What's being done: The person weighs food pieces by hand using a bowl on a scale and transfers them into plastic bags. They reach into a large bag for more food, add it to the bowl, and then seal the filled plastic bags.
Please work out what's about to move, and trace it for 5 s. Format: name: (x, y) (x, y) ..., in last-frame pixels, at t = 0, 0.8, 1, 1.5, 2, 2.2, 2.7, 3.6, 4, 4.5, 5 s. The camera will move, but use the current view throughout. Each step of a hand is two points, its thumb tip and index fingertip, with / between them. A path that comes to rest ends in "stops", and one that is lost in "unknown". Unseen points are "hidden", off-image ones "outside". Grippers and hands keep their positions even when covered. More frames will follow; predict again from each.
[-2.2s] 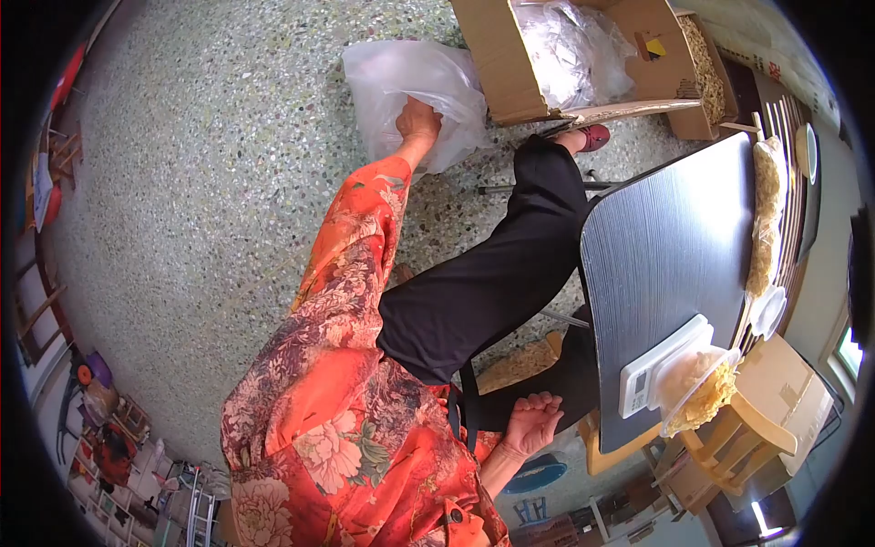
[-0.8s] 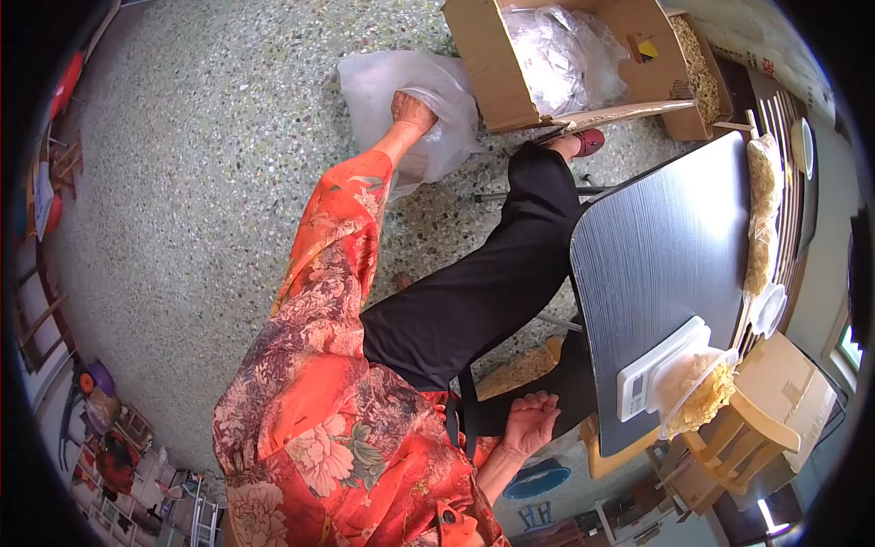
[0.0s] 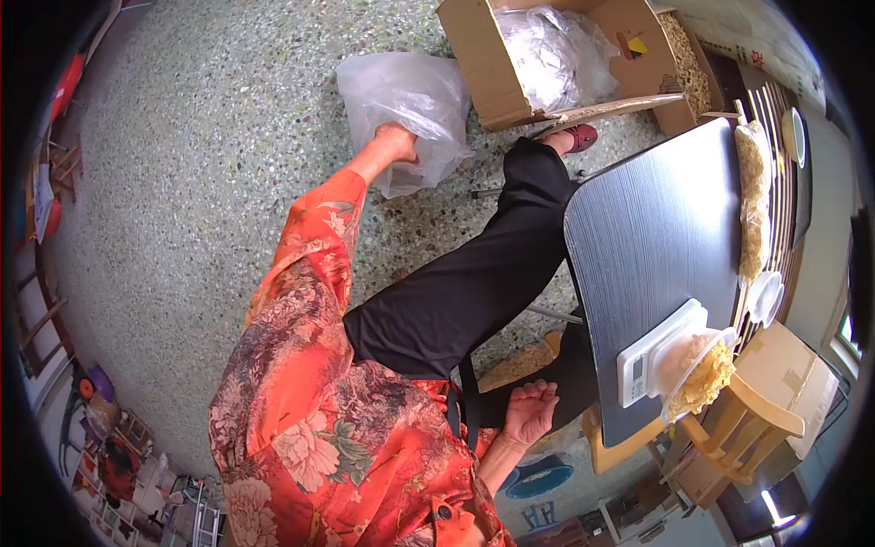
small clear zip bag: hidden hidden hidden hidden hidden hidden (363, 162) (535, 320) (547, 341) (514, 370) (530, 370)
left hand: (414, 159)/(409, 142) (414, 125)/(410, 124) (421, 148)/(415, 142) (433, 153)/(430, 145) (403, 131)/(390, 131) (406, 135)/(395, 140) (332, 166)/(338, 161) (520, 289)/(522, 281) (552, 334)/(562, 342) (516, 368)/(529, 374) (504, 382)/(517, 386)
right hand: (558, 399)/(555, 386) (557, 396)/(553, 384) (557, 397)/(553, 385) (555, 395)/(553, 383) (553, 392)/(551, 381) (553, 391)/(551, 380) (557, 381)/(550, 376) (549, 355)/(543, 351) (550, 366)/(546, 370) (510, 371)/(509, 372) (539, 368)/(543, 366)

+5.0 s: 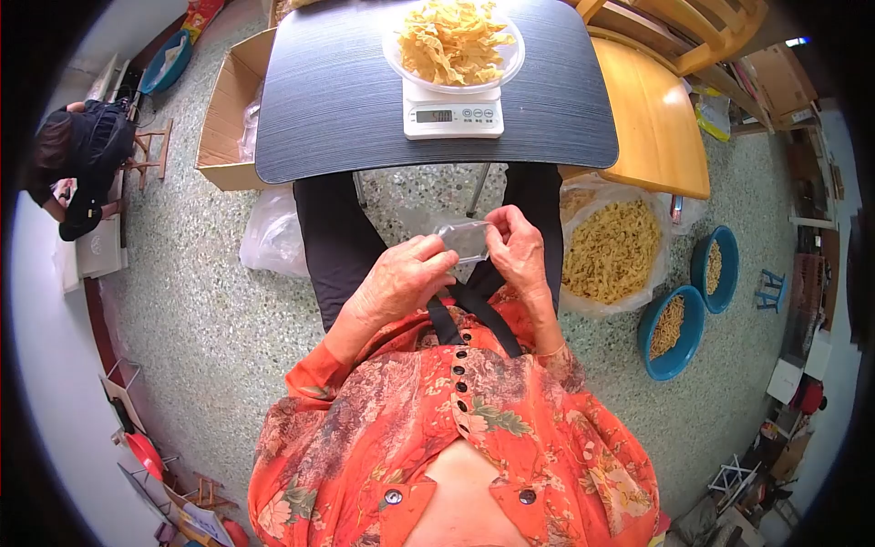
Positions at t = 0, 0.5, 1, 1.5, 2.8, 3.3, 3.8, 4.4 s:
small clear zip bag: (462, 242) (461, 243) (443, 220) (446, 247) (286, 78) (308, 95) (316, 105) (318, 69)
left hand: (442, 279)/(445, 269) (444, 284)/(440, 276) (435, 248)/(441, 240) (434, 257)/(431, 249) (296, 120)/(282, 103) (313, 133)/(304, 118) (328, 133)/(318, 117) (319, 88)/(312, 75)
right hand: (487, 229)/(490, 222) (479, 213)/(477, 205) (481, 216)/(484, 199) (456, 257)/(481, 247) (517, 26)/(524, 28) (473, 22)/(475, 1) (491, 2)/outside outside

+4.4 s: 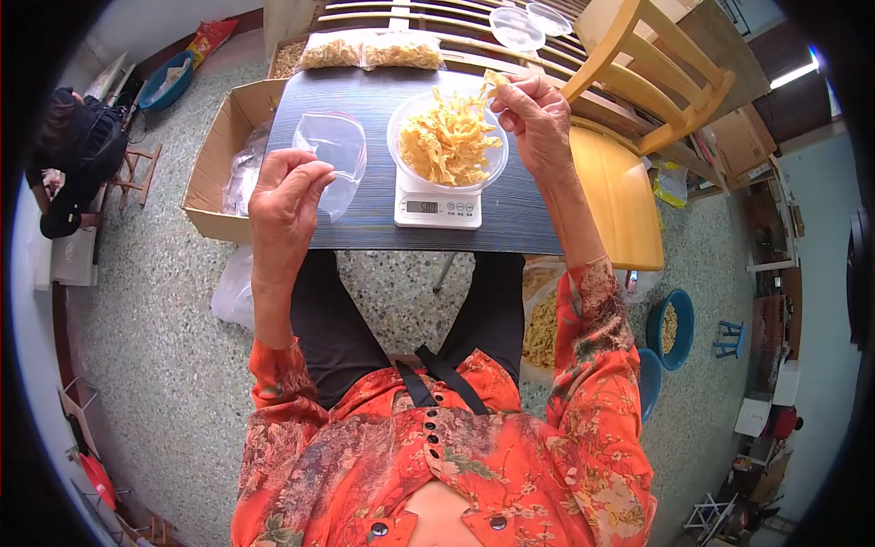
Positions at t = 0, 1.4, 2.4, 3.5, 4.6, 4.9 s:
small clear zip bag: (332, 160) (344, 148) (360, 148) stops
small dried yellow food piece: (489, 85) (340, 182) (357, 180) (360, 180) stops
left hand: (331, 178)/(327, 166) (342, 160)/(337, 152) (357, 166)/(355, 157) (357, 163)/(355, 154) (363, 167)/(359, 158) (364, 166)/(360, 157)
right hand: (504, 85)/(507, 90) (486, 131)/(489, 126) (500, 104)/(499, 99) (484, 142)/(488, 119) (496, 108)/(500, 103) (509, 100)/(508, 97)

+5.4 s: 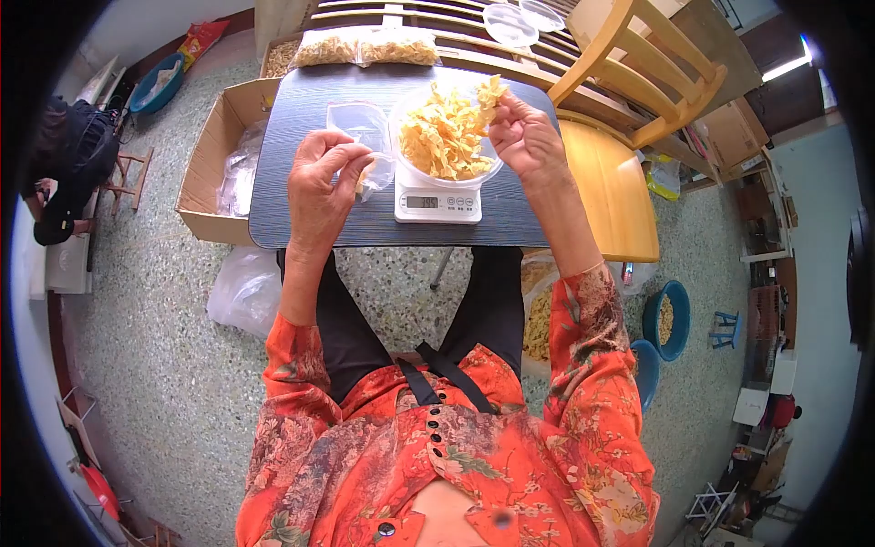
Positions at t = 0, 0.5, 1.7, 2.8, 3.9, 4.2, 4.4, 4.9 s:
large dried yellow food piece: (488, 98) (397, 84) (364, 174) hidden hidden hidden hidden hidden
broad dried yellow food piece: hidden hidden hidden hidden (483, 101) (485, 88) (435, 95) hidden
right hand: (502, 91)/(497, 94) (409, 81)/(425, 83) (486, 103)/(495, 91) (496, 98)/(504, 95) (499, 107)/(502, 104) (504, 100)/(500, 101) (454, 101)/(459, 92) (370, 134)/(361, 118)

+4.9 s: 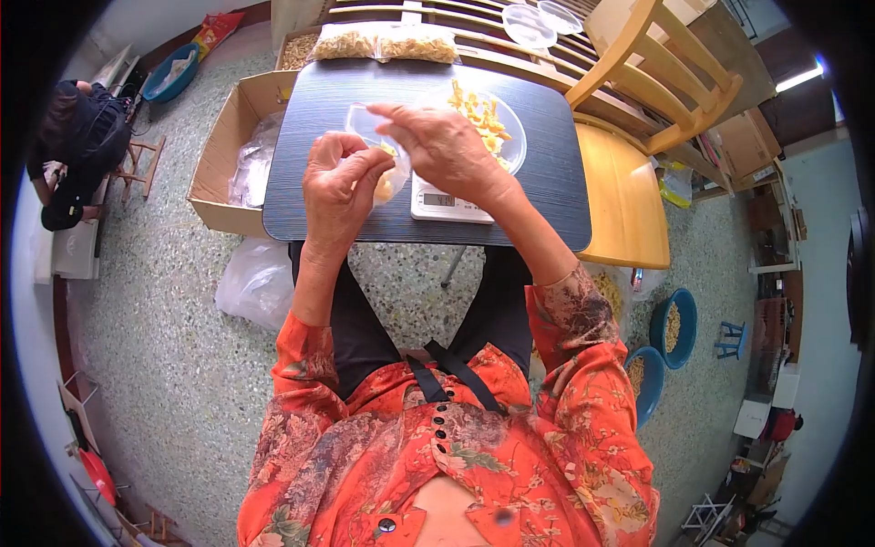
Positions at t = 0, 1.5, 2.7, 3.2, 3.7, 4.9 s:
small clear zip bag: (380, 153) (371, 141) (384, 138) (354, 139) (374, 149) (382, 151)
branched dried yellow food piece: hidden (503, 93) (409, 84) (369, 138) hidden hidden
left hand: (387, 164)/(383, 154) (377, 157)/(374, 148) (391, 162)/(389, 152) (362, 154)/(355, 144) (380, 163)/(376, 154) (388, 161)/(386, 151)
right hand: (390, 130)/(382, 114) (519, 87)/(517, 89) (446, 65)/(439, 67) (479, 88)/(477, 84) (476, 108)/(487, 89) (465, 78)/(473, 75)

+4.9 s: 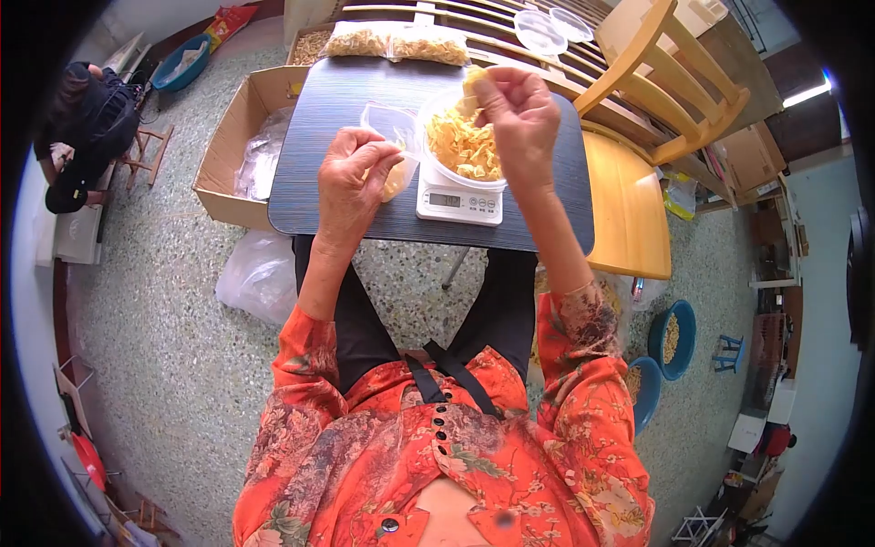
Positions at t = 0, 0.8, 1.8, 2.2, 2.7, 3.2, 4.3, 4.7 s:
small clear zip bag: (391, 148) (378, 148) (394, 145) (373, 149) (378, 149) (384, 149) stops
curled dried yellow food piece: hidden hidden hidden hidden hidden hidden (489, 109) (515, 90)
right hand: (477, 80)/(485, 77) (486, 136)/(485, 118) (479, 103)/(477, 99) (474, 107)/(474, 100) (457, 136)/(463, 122) (483, 111)/(488, 109) (496, 102)/(496, 106) (516, 93)/(513, 93)

